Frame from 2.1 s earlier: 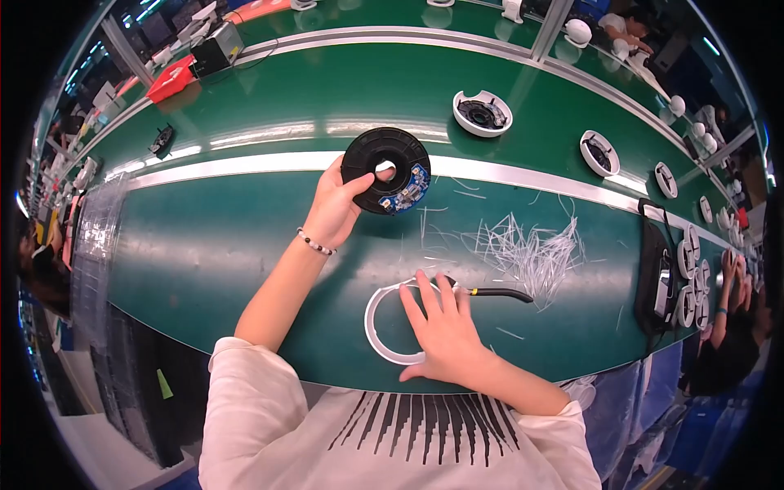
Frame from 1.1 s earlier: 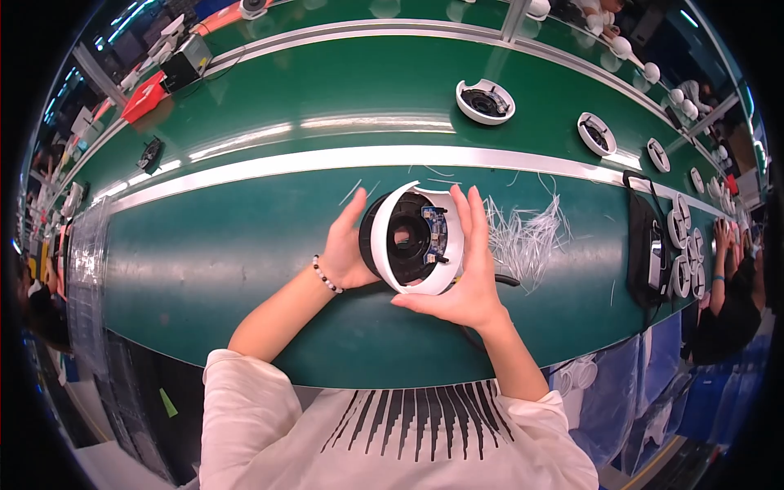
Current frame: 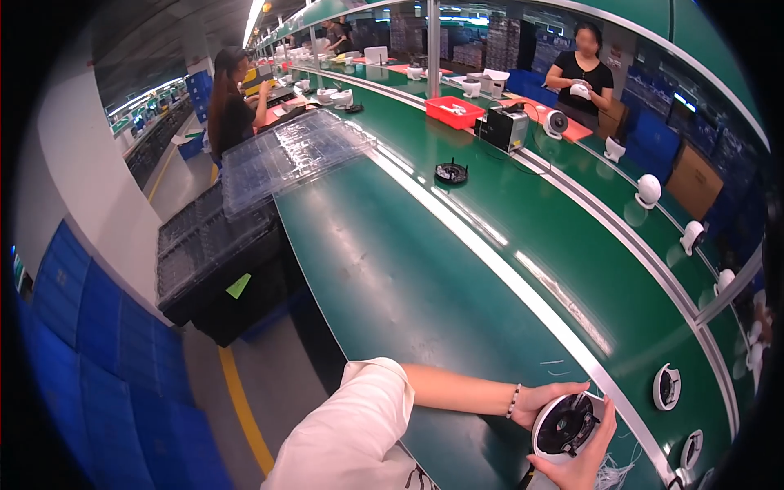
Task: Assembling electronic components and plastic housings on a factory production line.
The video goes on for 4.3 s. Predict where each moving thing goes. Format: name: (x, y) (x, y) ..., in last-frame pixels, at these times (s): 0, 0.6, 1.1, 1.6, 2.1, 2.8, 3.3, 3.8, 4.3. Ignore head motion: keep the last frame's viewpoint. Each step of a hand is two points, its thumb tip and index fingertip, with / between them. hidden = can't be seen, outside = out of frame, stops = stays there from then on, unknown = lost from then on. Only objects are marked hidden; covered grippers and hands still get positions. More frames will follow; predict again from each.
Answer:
black round plate with circuit board: (567, 424) (572, 425) (587, 404) (582, 402) (575, 429) (568, 413) (590, 411) (616, 381) (645, 347)
white plastic ring: (570, 428) (576, 427) (587, 405) (585, 405) (576, 432) (568, 412) (590, 411) (616, 383) (645, 349)
left hand: (588, 384)/(593, 416) (584, 391)/(596, 404) (594, 356)/(605, 370) (587, 374)/(598, 371) (582, 411)/(590, 399) (574, 359)/(595, 393) (571, 375)/(595, 383) (618, 349)/(625, 359) (618, 308)/(616, 295)
right hand: (533, 457)/(611, 400) (541, 451)/(590, 426) (581, 446)/(588, 439) (538, 459)/(597, 431) (529, 454)/(612, 415) (533, 425)/(611, 396) (527, 411)/(614, 399) (569, 449)/(625, 444) (458, 475)/(476, 460)

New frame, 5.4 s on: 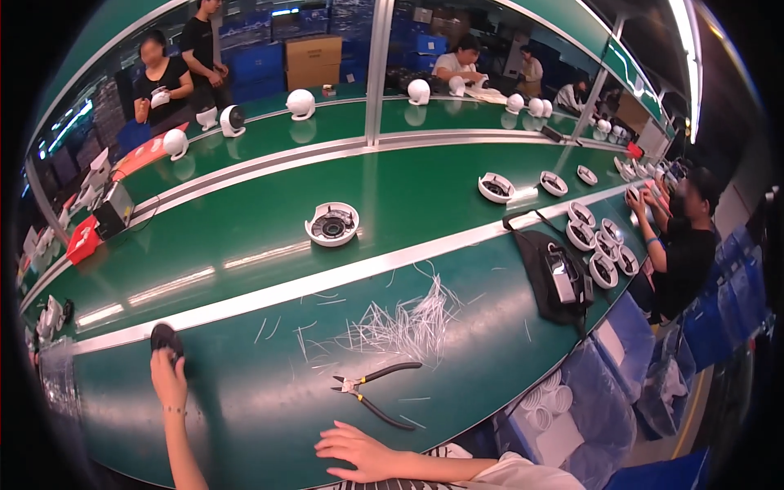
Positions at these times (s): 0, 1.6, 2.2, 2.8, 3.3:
black round plate with circuit board: (167, 344) (160, 382) stops
stack of white plastic rings: hidden hidden (529, 444) (544, 238) (520, 239)
left hand: (178, 360)/(170, 353) (429, 423)/(451, 401) (460, 433)/(470, 410) (462, 441)/(480, 416) (468, 443)/(481, 417)
right hand: (333, 471)/(322, 454) (481, 438)/(481, 432) (525, 455)/(530, 446) (562, 250)/(554, 245) (524, 246)/(528, 247)

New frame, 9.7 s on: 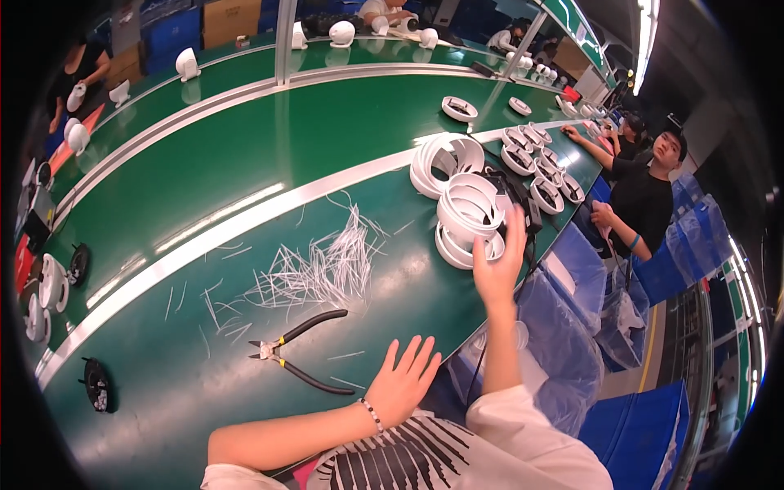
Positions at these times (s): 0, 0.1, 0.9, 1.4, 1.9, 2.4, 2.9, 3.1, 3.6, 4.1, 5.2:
stack of white plastic rings: (470, 220) (471, 221) (485, 236) (472, 224) (473, 208) stops
black round plate with circuit board: (80, 263) (80, 263) (80, 263) (80, 263) (80, 263) (80, 263) (118, 224) (121, 240) (122, 354) (114, 384) (123, 375)
black and yellow cutting pliers: (290, 352) (290, 352) (290, 352) (290, 352) (290, 352) (290, 352) (290, 352) (290, 352) (290, 352) (299, 355) (253, 301)
right hand: (475, 240)/(510, 210) (471, 230)/(483, 196) (475, 278)/(485, 251) (466, 266)/(473, 247) (478, 250)/(481, 229) (438, 319)/(466, 279) (404, 364)/(426, 332) (403, 357)/(440, 317) (341, 393)/(334, 317) (353, 393)/(299, 326) (291, 297)/(245, 273)

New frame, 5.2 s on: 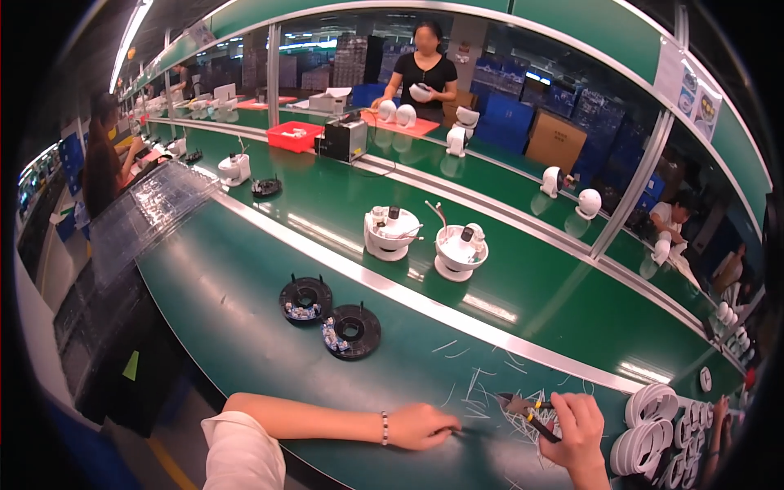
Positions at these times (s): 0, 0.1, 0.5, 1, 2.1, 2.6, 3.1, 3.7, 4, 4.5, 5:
black and yellow cutting pliers: (537, 413) (540, 393) (514, 233) (483, 246) (521, 265) (553, 267) (554, 258) (534, 317) (535, 314) (553, 311) (562, 320)
left hand: (443, 432)/(455, 428) (454, 432)/(461, 431) (452, 431)/(459, 430) (446, 437)/(452, 435) (500, 275)/(499, 276) (532, 290)/(533, 287) (484, 267)/(496, 261) (504, 281)/(503, 281) (511, 285)/(510, 284) (527, 289)/(526, 289) (544, 294)/(543, 293)
right hand: (553, 428)/(556, 399) (560, 408)/(561, 377) (537, 243)/(526, 221) (509, 245)/(495, 234) (536, 267)/(533, 263) (576, 271)/(572, 262) (577, 270)/(569, 241) (536, 339)/(551, 313) (537, 334)/(550, 317) (556, 331)/(568, 319) (568, 338)/(575, 330)

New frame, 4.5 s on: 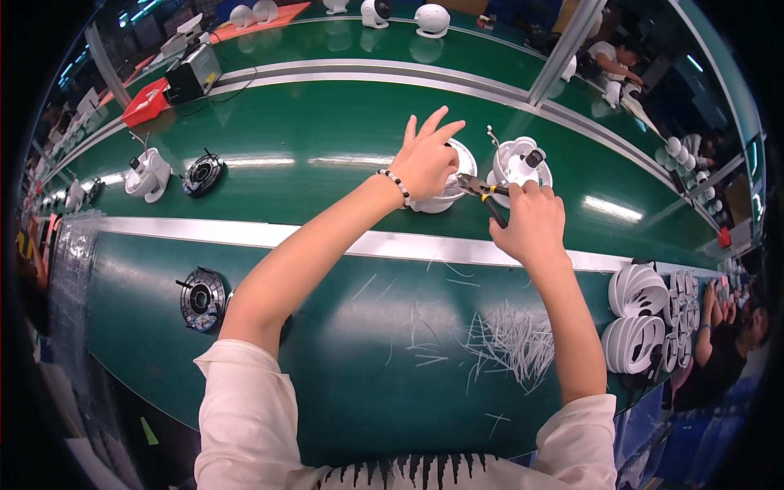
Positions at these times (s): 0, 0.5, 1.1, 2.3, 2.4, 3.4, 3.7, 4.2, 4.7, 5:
black and yellow cutting pliers: (491, 195) (507, 202) (570, 340) hidden hidden (495, 274) (498, 269) (523, 279) (522, 394) (451, 426)
white camera housing with wires: (147, 174) (147, 174) (147, 174) (152, 195) (189, 167) (418, 279) (432, 282) (445, 258) (425, 156) (407, 149)
left hand: (448, 170)/(445, 170) (474, 171)/(473, 169) (291, 170)/(280, 133) (212, 153)/(224, 164) (207, 157)/(217, 163) (391, 302)/(367, 235) (407, 305)/(379, 237) (421, 289)/(396, 222) (420, 177)/(411, 161) (408, 164)/(397, 168)
right hand: (502, 220)/(515, 203) (519, 226)/(527, 212) (561, 357)/(581, 327) (518, 355)/(531, 333) (519, 358)/(533, 336) (503, 303)/(529, 262) (507, 297)/(529, 261) (517, 308)/(534, 282) (502, 413)/(517, 384) (449, 439)/(465, 411)

